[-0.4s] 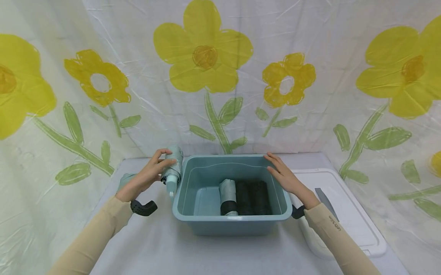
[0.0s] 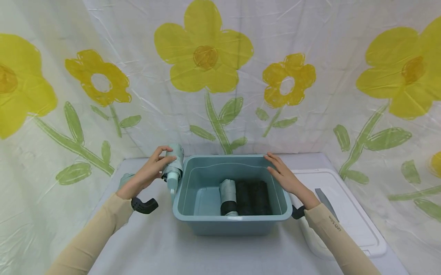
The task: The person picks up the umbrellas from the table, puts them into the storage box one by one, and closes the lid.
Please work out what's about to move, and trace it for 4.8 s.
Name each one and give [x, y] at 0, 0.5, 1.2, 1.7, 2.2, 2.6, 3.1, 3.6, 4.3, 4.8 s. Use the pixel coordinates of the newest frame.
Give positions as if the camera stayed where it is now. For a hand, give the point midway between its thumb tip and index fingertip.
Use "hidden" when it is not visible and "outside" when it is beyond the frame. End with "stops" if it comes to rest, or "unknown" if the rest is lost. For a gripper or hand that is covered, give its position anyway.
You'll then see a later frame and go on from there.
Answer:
light blue folded umbrella with narrow handle: [174, 164] [183, 162] [199, 166] [207, 174] [213, 181] [215, 181] [218, 185] [217, 190] [217, 195] [217, 197]
left hand: [171, 153] [180, 152] [197, 155] [206, 161] [212, 171] [215, 171] [219, 175] [219, 181] [221, 187] [221, 189]

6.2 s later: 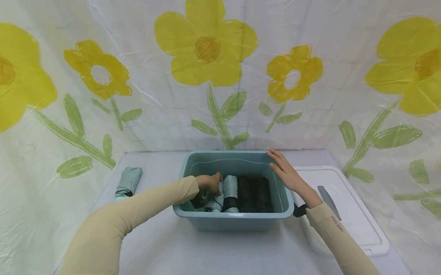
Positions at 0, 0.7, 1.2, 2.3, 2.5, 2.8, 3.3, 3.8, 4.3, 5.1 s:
left hand: [219, 188] [219, 182] [217, 181] [192, 156] [187, 157] [178, 160] [166, 166] [153, 174] [142, 180] [133, 185]

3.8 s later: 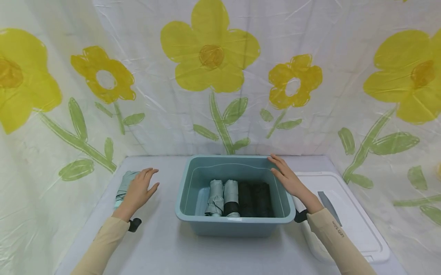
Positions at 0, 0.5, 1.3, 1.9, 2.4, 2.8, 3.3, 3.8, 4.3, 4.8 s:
light blue folded umbrella with wide handle: [125, 189] [125, 189] [125, 189] [129, 189] [131, 189] [132, 189] [132, 190] [132, 191] [133, 191] [137, 187]
left hand: [155, 177] [144, 183] [134, 189] [133, 187] [134, 184] [135, 186] [134, 187] [132, 188] [135, 187] [139, 180]

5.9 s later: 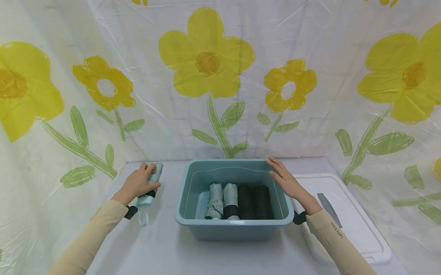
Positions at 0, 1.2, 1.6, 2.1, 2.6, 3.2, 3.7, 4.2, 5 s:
light blue folded umbrella with wide handle: [150, 184] [167, 175] [177, 173] [192, 178] [200, 186] [204, 192] [203, 196] [202, 199] [202, 202]
left hand: [154, 179] [170, 168] [178, 166] [195, 170] [203, 180] [208, 182] [208, 186] [208, 191] [208, 194]

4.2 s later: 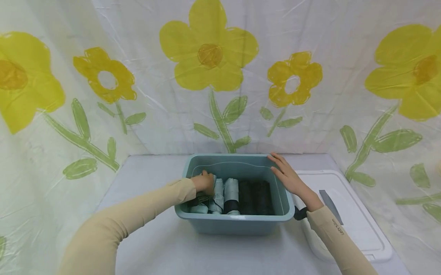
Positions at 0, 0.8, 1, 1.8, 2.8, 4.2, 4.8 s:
left hand: [209, 186] [209, 189] [209, 189] [211, 185] [208, 172] [193, 168] [193, 169]

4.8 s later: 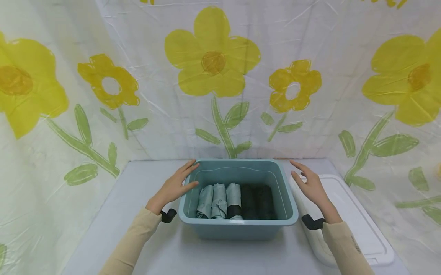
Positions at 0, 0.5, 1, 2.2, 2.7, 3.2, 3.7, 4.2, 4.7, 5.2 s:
white box lid with gray handle: [334, 215] [334, 215] [334, 215] [334, 215] [334, 215] [334, 214] [334, 214] [334, 213] [333, 209] [332, 203]
right hand: [289, 167] [300, 173] [309, 178] [323, 201] [324, 206] [325, 205] [327, 206] [328, 205] [326, 201] [325, 196]

